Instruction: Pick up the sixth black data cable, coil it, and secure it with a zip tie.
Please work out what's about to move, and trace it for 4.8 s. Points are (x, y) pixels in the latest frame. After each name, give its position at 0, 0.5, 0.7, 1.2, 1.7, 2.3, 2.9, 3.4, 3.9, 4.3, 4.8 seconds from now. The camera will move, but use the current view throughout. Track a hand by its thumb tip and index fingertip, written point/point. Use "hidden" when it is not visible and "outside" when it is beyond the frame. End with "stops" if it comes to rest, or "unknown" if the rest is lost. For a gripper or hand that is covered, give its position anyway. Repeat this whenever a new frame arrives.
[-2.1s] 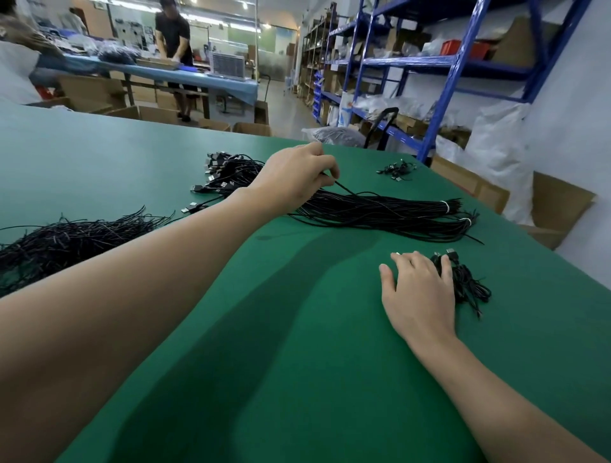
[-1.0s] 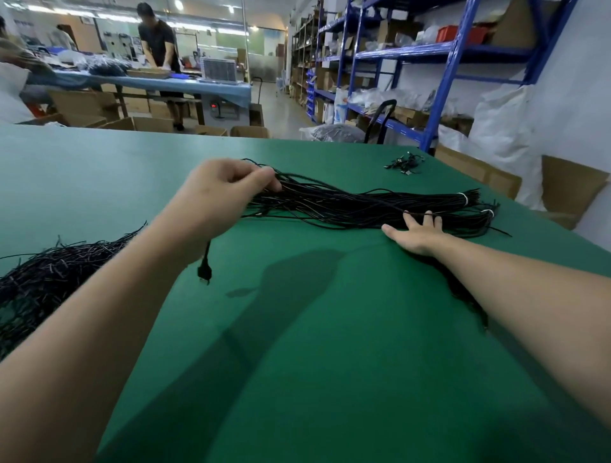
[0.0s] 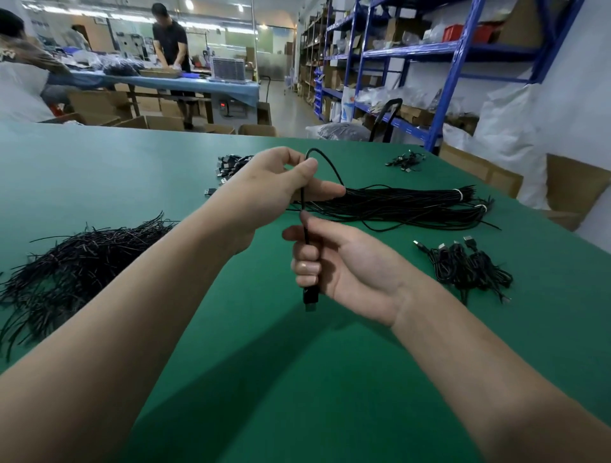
black USB data cable: (323, 156) (318, 208) (356, 306) (346, 303) (319, 300) (325, 332) (338, 295) (294, 344) (359, 307) (329, 284) (304, 329)
left hand: (316, 158)/(314, 172) (307, 185)/(315, 152) (323, 240)/(338, 247) (330, 305)/(317, 312) (307, 300)/(275, 309) (304, 296)/(310, 312) (323, 316)/(299, 321) (295, 279)/(299, 304) (334, 338)/(333, 337) (312, 312)/(278, 321) (305, 319)/(311, 309)
right hand: (298, 212)/(285, 239) (315, 230)/(334, 258) (328, 228)/(357, 262) (362, 211)/(353, 238) (308, 267)/(305, 309) (327, 254)/(309, 284) (327, 271)/(317, 302) (306, 303)/(321, 356) (354, 247)/(336, 278) (306, 292)/(315, 322) (295, 344)/(330, 362)

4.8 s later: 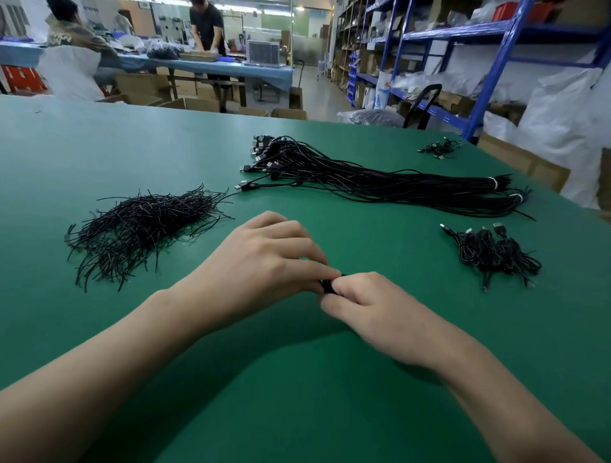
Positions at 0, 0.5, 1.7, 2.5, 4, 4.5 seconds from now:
black USB data cable: (329, 284) (322, 284) (317, 308) (328, 257) (306, 264) (326, 281)
left hand: (331, 274)/(337, 269) (318, 281)/(312, 282) (306, 290)/(294, 318) (325, 273)/(322, 277) (316, 242)/(314, 262) (329, 240)/(324, 264)
right hand: (320, 298)/(351, 314) (315, 283)/(327, 306) (302, 295)/(301, 297) (345, 232)/(293, 264) (300, 259)/(287, 279) (318, 261)/(312, 292)

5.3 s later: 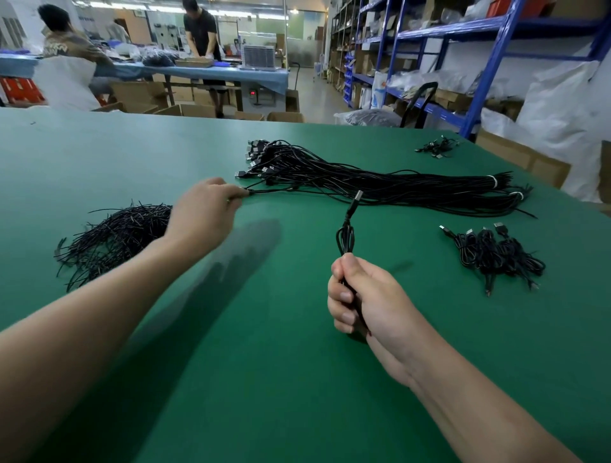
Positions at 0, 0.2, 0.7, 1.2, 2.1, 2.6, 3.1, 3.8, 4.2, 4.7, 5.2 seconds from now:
black USB data cable: (347, 258) (339, 262) (338, 261) (339, 265) (328, 272) (323, 274) (320, 273) (320, 272) (333, 253) (295, 276) (294, 276)
black twist tie: hidden (226, 201) (271, 195) (316, 273) hidden hidden hidden hidden (296, 270) (307, 298) (311, 301)
left hand: (237, 196)/(245, 189) (218, 205)/(220, 197) (269, 199)/(274, 190) (302, 285)/(309, 274) (320, 309)/(322, 255) (323, 321)/(320, 250) (331, 334)/(318, 252) (333, 327)/(316, 243) (308, 298)/(299, 234) (318, 309)/(317, 254) (299, 300)/(314, 276)
right hand: (342, 256)/(335, 280) (333, 260)/(326, 286) (333, 258)/(328, 284) (336, 256)/(325, 284) (328, 257)/(313, 285) (323, 255)/(310, 284) (323, 257)/(308, 287) (321, 256)/(310, 288) (327, 258)/(319, 287) (307, 298)/(311, 318) (301, 299)/(320, 320)

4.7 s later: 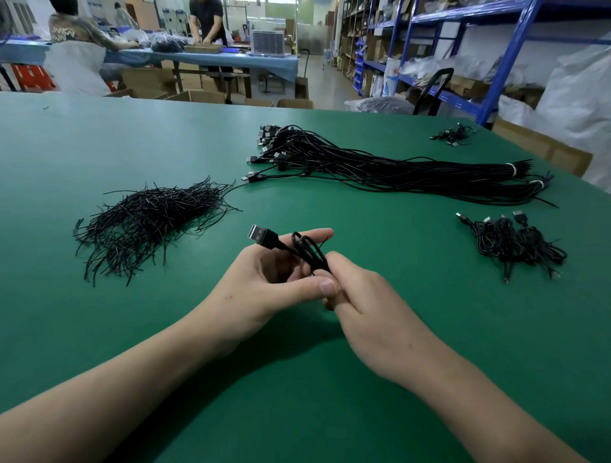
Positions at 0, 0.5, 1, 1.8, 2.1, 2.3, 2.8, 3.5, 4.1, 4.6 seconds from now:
black USB data cable: (313, 256) (312, 257) (317, 249) (322, 243) (320, 244) (318, 244) (313, 254) (319, 264) (318, 262) (317, 253)
black twist tie: (325, 279) (328, 282) (337, 273) (338, 250) (341, 257) (340, 253) (331, 255) (332, 261) (338, 258) (334, 253)
left hand: (337, 289)/(334, 236) (317, 280)/(332, 257) (321, 268)/(314, 256) (324, 260)/(334, 242) (329, 260)/(339, 249) (329, 253)/(336, 249) (317, 252)/(329, 257) (324, 260)/(338, 258) (325, 260)/(337, 256) (319, 256)/(339, 246)
right hand: (325, 278)/(328, 298) (318, 280)/(338, 300) (319, 271)/(331, 291) (320, 265)/(299, 269) (317, 268)/(294, 288) (318, 273)/(302, 285) (330, 254)/(334, 270) (336, 257)/(343, 277) (339, 260)/(343, 269) (342, 255)/(348, 275)

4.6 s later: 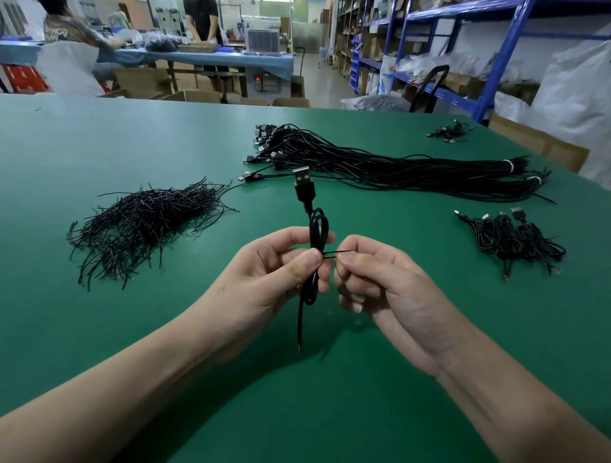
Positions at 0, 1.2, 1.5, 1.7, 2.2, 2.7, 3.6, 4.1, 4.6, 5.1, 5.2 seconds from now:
black USB data cable: (315, 254) (317, 258) (317, 260) (320, 260) (319, 262) (332, 259) (321, 269) (339, 281) (342, 270) (335, 275) (326, 250)
black twist tie: (332, 254) (331, 266) (326, 268) (324, 268) (330, 256) (337, 255) (328, 261) (338, 263) (348, 265) stops
left hand: (317, 257)/(337, 246) (320, 264)/(331, 271) (314, 265)/(324, 268) (317, 266)/(324, 248) (322, 257)/(323, 249) (306, 255)/(302, 222) (328, 261)/(319, 282) (331, 275)/(326, 255) (338, 260)/(345, 293) (338, 272)/(331, 259) (334, 263)/(327, 262)
right hand: (341, 255)/(347, 276) (336, 250)/(332, 288) (325, 262)/(327, 292) (325, 266)/(330, 291) (330, 251)/(336, 287) (343, 245)/(359, 282) (327, 247)/(345, 291) (333, 239)/(319, 277) (354, 236)/(370, 283) (340, 239)/(322, 280) (339, 241)/(323, 280)

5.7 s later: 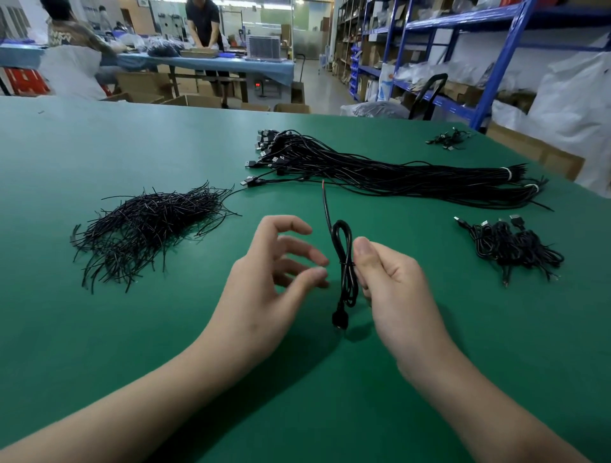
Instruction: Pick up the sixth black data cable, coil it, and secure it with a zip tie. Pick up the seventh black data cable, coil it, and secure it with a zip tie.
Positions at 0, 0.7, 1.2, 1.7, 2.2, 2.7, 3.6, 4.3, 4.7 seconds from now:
black USB data cable: (345, 264) (338, 271) (338, 280) (326, 249) (475, 224) hidden hidden hidden hidden
black twist tie: (348, 264) hidden hidden (343, 242) hidden hidden hidden hidden hidden
black USB data cable: hidden hidden hidden hidden hidden (330, 183) (348, 154) (335, 168) (331, 166)
left hand: (327, 270)/(313, 238) (331, 260)/(335, 276) (335, 252)/(349, 292) (330, 243)/(327, 265) (325, 208)/(328, 215) (297, 191)/(302, 174) (340, 133)/(337, 136) (298, 165)/(304, 178) (299, 166)/(303, 184)
right hand: (355, 238)/(371, 286) (348, 243)/(325, 276) (351, 247)/(362, 288) (321, 248)/(328, 276) (469, 226)/(485, 232) (436, 218)/(449, 206) (379, 189)/(394, 173) (386, 191)/(401, 175) (384, 189)/(409, 171)

